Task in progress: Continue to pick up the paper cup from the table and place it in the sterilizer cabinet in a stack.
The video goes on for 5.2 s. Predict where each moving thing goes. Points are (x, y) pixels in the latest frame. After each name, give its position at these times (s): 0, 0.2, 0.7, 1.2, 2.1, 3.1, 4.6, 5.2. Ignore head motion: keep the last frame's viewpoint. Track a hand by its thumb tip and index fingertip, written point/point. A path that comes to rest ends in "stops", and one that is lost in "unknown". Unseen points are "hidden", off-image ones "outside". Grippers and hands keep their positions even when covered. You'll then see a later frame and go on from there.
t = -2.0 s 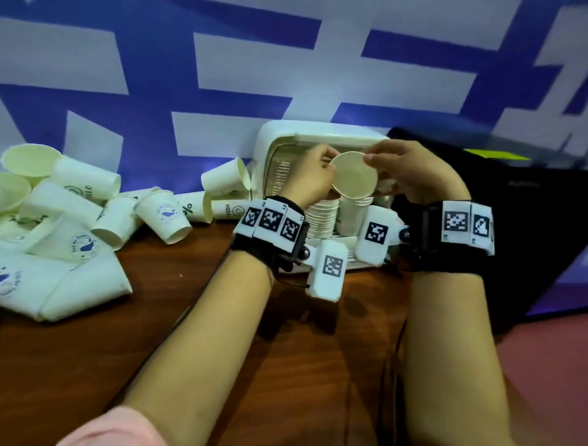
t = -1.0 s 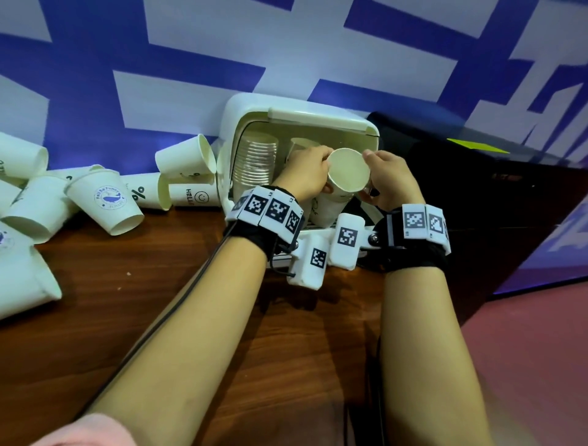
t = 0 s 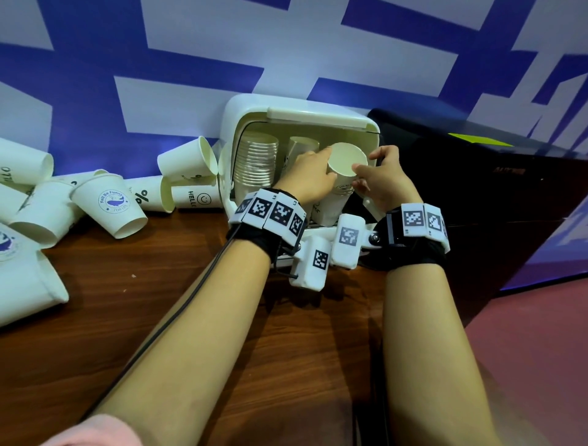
white paper cup: (346, 164) (345, 164) (336, 181) (336, 182) (331, 182) stops
white paper cup with black print: hidden hidden hidden hidden outside outside outside (199, 133)
left hand: (332, 172)/(329, 144) (335, 174)/(331, 146) (325, 194)/(324, 190) (340, 184)/(337, 169) (161, 187)/(177, 190) unknown
right hand: (354, 165)/(368, 157) (363, 161)/(358, 162) (345, 171)/(340, 185) (340, 173)/(340, 170) (201, 146)/(195, 153) outside unknown

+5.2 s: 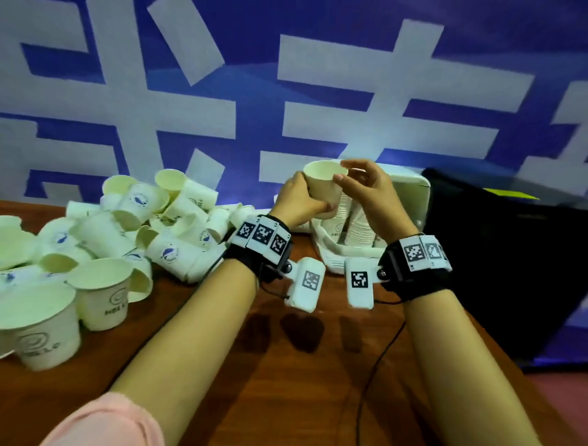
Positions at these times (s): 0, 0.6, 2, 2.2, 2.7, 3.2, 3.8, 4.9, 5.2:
white paper cup with black print: (323, 186) (394, 189) (406, 211) (403, 212) (397, 222) (395, 217) (393, 214) stops
left hand: (336, 205)/(311, 179) (398, 199)/(395, 183) (399, 214)/(402, 192) (400, 218)/(394, 195) (394, 226)/(392, 219) (385, 221)/(386, 217) (382, 221)/(388, 218) (332, 208)/(325, 216) (267, 200)/(258, 192)
right hand: (334, 176)/(339, 166) (398, 190)/(400, 180) (417, 201)/(407, 203) (417, 205)/(409, 209) (410, 229)/(406, 220) (398, 230)/(403, 221) (400, 224)/(401, 218) (351, 191)/(349, 191) (296, 205)/(298, 203)

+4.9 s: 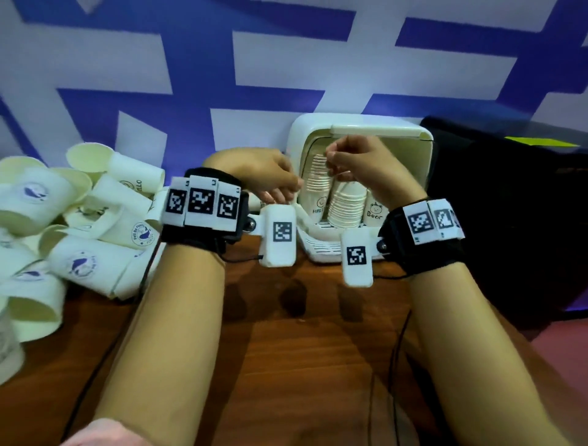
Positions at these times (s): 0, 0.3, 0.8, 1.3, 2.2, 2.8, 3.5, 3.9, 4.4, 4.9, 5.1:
paper cup with blue whale logo: (204, 207) (204, 207) (204, 207) (206, 214) (302, 157) (397, 152) (396, 164) (390, 174) (389, 188) (386, 180) (386, 180)
left hand: (304, 180)/(296, 192) (214, 176)/(203, 165) (213, 188)/(195, 173) (212, 192)/(191, 184) (297, 138)/(300, 150) (381, 160)/(395, 146) (381, 182)/(394, 171) (383, 192)/(390, 176) (378, 206)/(385, 185) (370, 179)/(377, 171) (342, 170)/(347, 173)
right hand: (329, 154)/(325, 155) (254, 181)/(256, 177) (229, 190)/(229, 200) (224, 186)/(214, 209) (308, 142)/(309, 136) (415, 155)/(397, 139) (414, 153)/(399, 155) (410, 164)/(400, 166) (407, 183)/(403, 193) (393, 160)/(391, 171) (356, 145)/(353, 160)

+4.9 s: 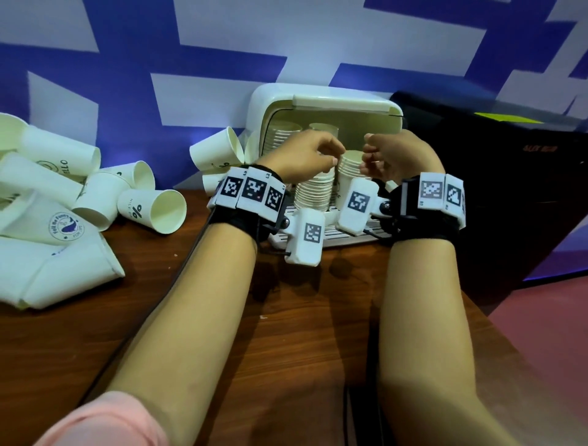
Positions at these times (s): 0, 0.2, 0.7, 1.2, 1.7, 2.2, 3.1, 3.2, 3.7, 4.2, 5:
paper cup with percent sign: (152, 210) (152, 210) (152, 210) (146, 212) (195, 150) (361, 117) (375, 144) (378, 144) (373, 147) (361, 155) (359, 155)
left hand: (339, 159)/(347, 150) (308, 148)/(314, 151) (181, 183)/(166, 155) (149, 202)/(162, 192) (176, 148)/(201, 139) (333, 113)/(335, 114) (354, 147)/(355, 134) (357, 144)/(359, 129) (359, 152)/(359, 134) (352, 175)/(345, 158) (362, 181)/(353, 159)
right hand: (364, 138)/(362, 150) (324, 119)/(320, 136) (188, 171)/(193, 189) (183, 208)/(189, 216) (230, 122)/(227, 147) (374, 98)/(360, 106) (391, 125)/(375, 127) (392, 126)/(380, 132) (388, 139)/(380, 148) (371, 170)/(370, 167) (370, 157)/(364, 171)

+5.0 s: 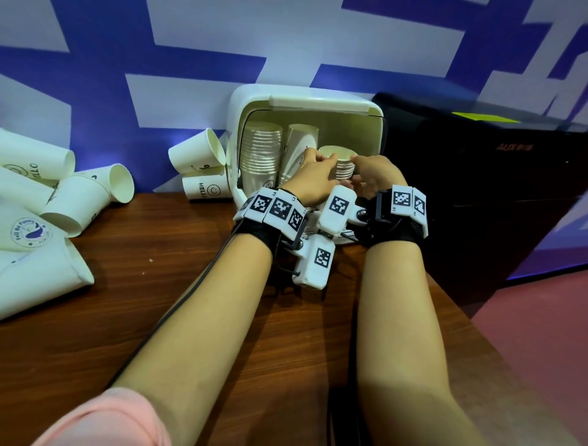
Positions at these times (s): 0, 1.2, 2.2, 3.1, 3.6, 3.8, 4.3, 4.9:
paper cup with percent sign: (338, 155) (324, 164) stops
HELLO smiley paper cup: outside outside outside outside outside outside (157, 231) (316, 143)
left hand: (342, 181)/(333, 159) (130, 129)/(154, 125) outside outside outside outside (117, 205)/(125, 217) (297, 140)/(306, 121)
right hand: (351, 157)/(345, 172) (159, 115)/(161, 131) outside outside outside outside (186, 222)/(180, 220) (339, 137)/(332, 121)

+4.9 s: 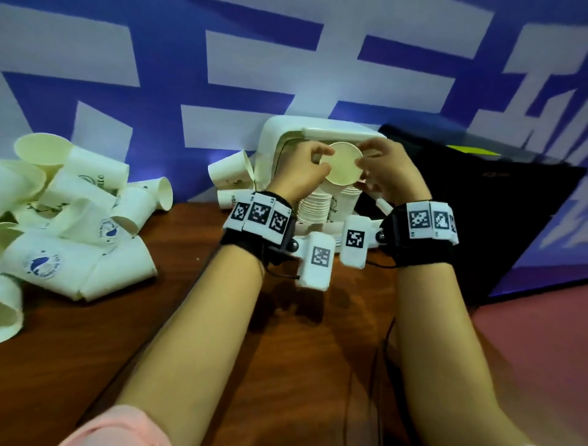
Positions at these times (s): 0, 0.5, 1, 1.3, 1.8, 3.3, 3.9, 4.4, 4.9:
HELLO smiley paper cup: (341, 166) (365, 161) (361, 163) (361, 167) (358, 185) (352, 174) stops
plain white paper cup: (118, 268) (118, 268) (118, 268) (118, 268) (118, 268) (118, 268) (118, 268) (135, 259) (144, 241)
left hand: (328, 165)/(334, 150) (351, 161)/(359, 151) (357, 166)/(355, 149) (355, 168)/(352, 152) (355, 194)/(351, 193) (219, 195)/(215, 204) (137, 252)/(124, 236) (134, 272)/(132, 241) (158, 254)/(158, 214)
right hand: (359, 162)/(354, 150) (378, 155)/(375, 143) (378, 159)/(372, 151) (380, 159)/(373, 156) (372, 183)/(371, 181) (229, 170)/(238, 179) (152, 233)/(169, 240) (153, 253)/(165, 264) (161, 230)/(165, 239)

